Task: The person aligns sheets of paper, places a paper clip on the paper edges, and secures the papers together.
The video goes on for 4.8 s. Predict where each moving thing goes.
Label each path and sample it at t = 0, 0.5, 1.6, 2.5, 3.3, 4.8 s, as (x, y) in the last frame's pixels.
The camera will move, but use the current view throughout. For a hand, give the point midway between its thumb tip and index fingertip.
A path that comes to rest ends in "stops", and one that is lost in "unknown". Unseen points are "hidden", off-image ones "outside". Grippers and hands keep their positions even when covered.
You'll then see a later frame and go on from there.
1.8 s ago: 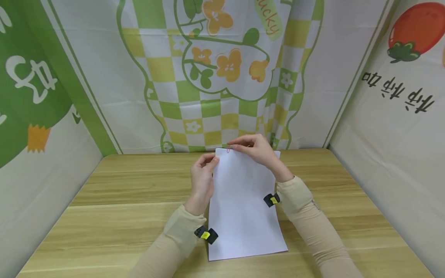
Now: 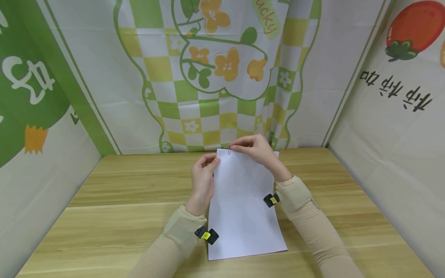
pink paper clip: (229, 151) (229, 151) (227, 153) (229, 154) (229, 156) (218, 153)
left hand: (213, 155) (213, 156) (212, 156) (212, 157) (213, 158) (202, 155)
right hand: (225, 147) (225, 147) (223, 149) (223, 150) (224, 152) (247, 151)

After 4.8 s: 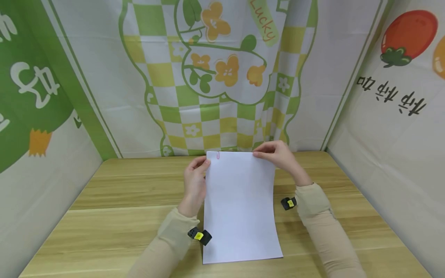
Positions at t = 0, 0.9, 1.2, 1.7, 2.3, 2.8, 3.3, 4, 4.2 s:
stack of white paper sheets: (241, 205) (237, 200) (237, 198) (234, 195) stops
pink paper clip: (218, 155) (212, 152) (211, 151) (208, 148) stops
left hand: (203, 158) (198, 155) (197, 155) (194, 152) (195, 152) (195, 152) (195, 155) (195, 159) (196, 161)
right hand: (247, 154) (254, 158) (254, 164) (250, 170) stops

